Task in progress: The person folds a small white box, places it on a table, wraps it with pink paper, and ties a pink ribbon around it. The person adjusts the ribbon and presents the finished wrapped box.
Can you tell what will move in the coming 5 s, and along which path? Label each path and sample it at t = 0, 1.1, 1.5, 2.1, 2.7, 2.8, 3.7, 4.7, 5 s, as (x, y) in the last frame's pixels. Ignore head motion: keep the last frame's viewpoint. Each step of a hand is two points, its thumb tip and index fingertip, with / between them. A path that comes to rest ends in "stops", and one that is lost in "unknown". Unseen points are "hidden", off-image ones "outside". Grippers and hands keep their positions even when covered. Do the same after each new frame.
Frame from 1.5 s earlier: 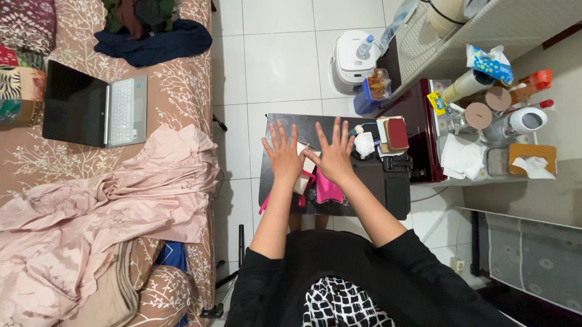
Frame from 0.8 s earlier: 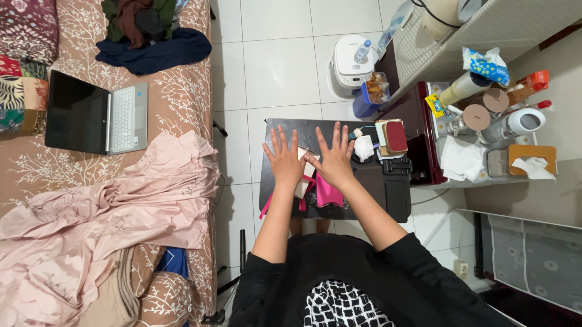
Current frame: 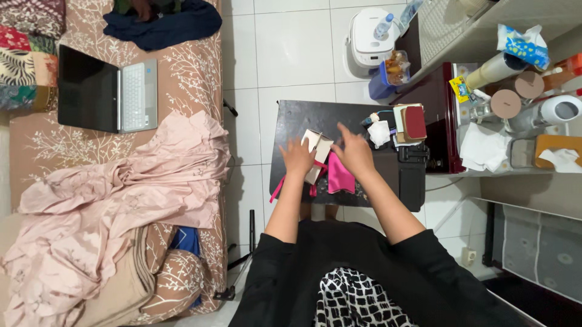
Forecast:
white cardboard gable gift box: (316, 153) (327, 132) (343, 115) (337, 104) (331, 111) (335, 110) (364, 116) (345, 119) (353, 121)
pink ribbon: (312, 183) (319, 163) (319, 170) (323, 197) stops
left hand: (316, 151)/(306, 137) (304, 153)/(308, 151) (324, 153)/(314, 142) (320, 122)/(308, 109) (356, 143)/(297, 120) (360, 142)/(316, 120) (352, 152)/(375, 141) (345, 179)/(362, 146) (328, 112)/(318, 92)
right hand: (332, 147)/(338, 125) (340, 158)/(348, 112) (334, 136)/(371, 98) (323, 150)/(347, 107) (390, 132)/(397, 106) (392, 130)/(396, 113) (416, 148)/(416, 137) (376, 119)/(378, 115) (374, 127)/(375, 121)

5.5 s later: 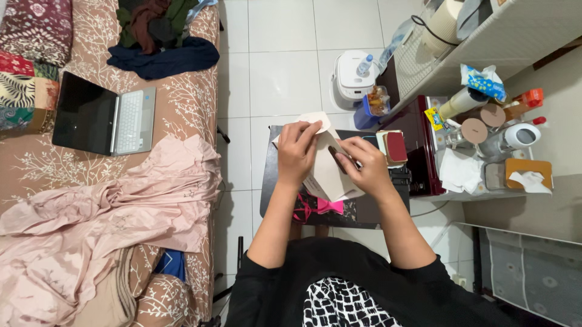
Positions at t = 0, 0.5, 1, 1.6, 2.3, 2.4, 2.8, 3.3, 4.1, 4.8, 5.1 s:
white cardboard gable gift box: (326, 162) (331, 172) (330, 161) (336, 167) (334, 171) (335, 170) (328, 162) (332, 146) (334, 138) (305, 127) (314, 139)
left hand: (316, 136)/(319, 122) (317, 138)/(315, 128) (317, 129)/(314, 128) (326, 137)/(324, 127) (325, 138)/(326, 130) (309, 126)/(309, 125) (305, 116)/(303, 117) (314, 146)/(323, 136) (306, 144)/(293, 120) (271, 147)/(254, 137) (282, 146)/(265, 131)
right hand: (338, 153)/(335, 139) (339, 157)/(331, 147) (340, 155)/(328, 139) (328, 144)/(331, 135) (330, 138)/(329, 135) (325, 143)/(323, 140) (335, 156)/(336, 137) (347, 138)/(349, 129) (374, 123)/(374, 117) (349, 135)/(355, 127) (355, 129)/(358, 119)

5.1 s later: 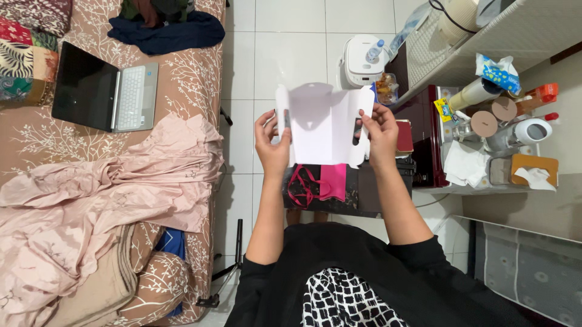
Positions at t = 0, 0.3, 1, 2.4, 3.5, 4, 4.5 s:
white cardboard gable gift box: (322, 124) (332, 127) (332, 116) (357, 168) (350, 138) (352, 167) (354, 171)
left hand: (288, 130)/(273, 114) (307, 131)/(292, 111) (282, 146)/(258, 129) (344, 148)/(341, 134) (324, 147)/(305, 135) (312, 163)/(335, 151) (327, 166)/(344, 160)
right hand: (365, 116)/(369, 106) (384, 107)/(378, 105) (364, 125)/(380, 90) (360, 138)/(369, 105) (365, 135)/(390, 99) (371, 143)/(377, 111) (376, 150)/(376, 126)

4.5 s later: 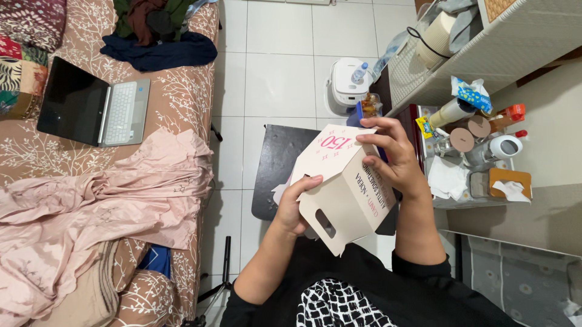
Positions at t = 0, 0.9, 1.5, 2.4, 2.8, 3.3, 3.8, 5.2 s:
white cardboard gable gift box: (341, 182) (337, 175) (302, 154) (320, 153) (326, 170) (327, 168) (312, 152) (295, 170)
pink pillow box: (326, 201) (326, 201) (326, 201) (326, 201) (326, 201) (326, 201) (326, 201) (318, 184)
left hand: (316, 177)/(332, 172) (298, 175)/(324, 165) (288, 160)/(308, 153) (301, 152)/(319, 148) (304, 153)/(325, 153) (313, 156)/(331, 151) (309, 140)/(325, 133) (290, 169)/(293, 168)
right hand: (361, 161)/(360, 139) (361, 156)/(361, 143) (332, 141)/(329, 135) (338, 151)/(342, 136) (339, 159)/(342, 141) (339, 155)/(339, 148) (333, 202)/(351, 133) (315, 191)/(340, 190)

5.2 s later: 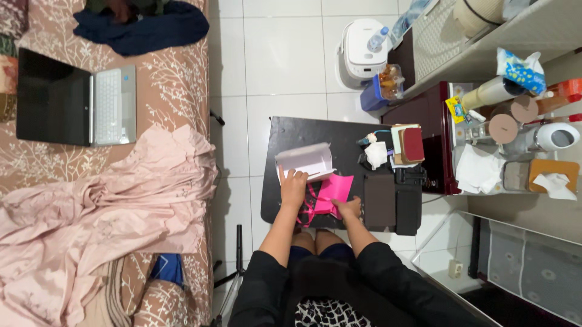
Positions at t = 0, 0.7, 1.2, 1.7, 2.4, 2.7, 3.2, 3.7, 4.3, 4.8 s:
white cardboard gable gift box: (305, 163) (306, 183) stops
pink pillow box: (334, 194) (367, 170) (332, 174) (322, 191) (343, 209) (340, 201) (332, 187) (333, 181) (333, 187) (339, 216)
left hand: (303, 178)/(305, 177) (325, 183)/(314, 164) (295, 161)/(302, 148) (283, 181)/(290, 166) (290, 193)/(293, 175) (290, 198)/(285, 178) (297, 195)/(288, 174) (299, 183)/(293, 163) (307, 173)/(310, 159) (307, 193)/(361, 181)
right hand: (330, 198)/(357, 194) (381, 174)/(374, 170) (368, 178)/(383, 142) (343, 242)/(351, 211) (399, 205)/(409, 178) (394, 218)/(396, 203) (372, 190)/(370, 177) (364, 192)/(365, 179) (359, 179)/(349, 174) (375, 198)/(377, 184)

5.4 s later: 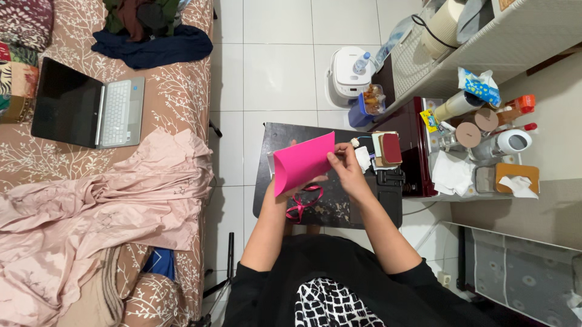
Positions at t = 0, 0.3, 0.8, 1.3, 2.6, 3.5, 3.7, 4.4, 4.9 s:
pink pillow box: (304, 163) (301, 171) (294, 171) (296, 156) (294, 148) (298, 153) (306, 147) (299, 140) (280, 138)
left hand: (279, 146)/(317, 137) (280, 148)/(314, 138) (281, 149)/(306, 139) (249, 162)/(285, 146) (267, 143)/(281, 139) (268, 144)/(288, 132) (275, 145)/(278, 122) (282, 141)/(296, 110) (252, 137)/(268, 112)
right hand: (330, 154)/(332, 150) (328, 157)/(323, 155) (314, 161)/(317, 163) (311, 154)/(329, 151) (312, 160)/(325, 157) (332, 173)/(334, 158) (344, 165)/(342, 151) (318, 170)/(318, 161) (340, 150)/(335, 141)

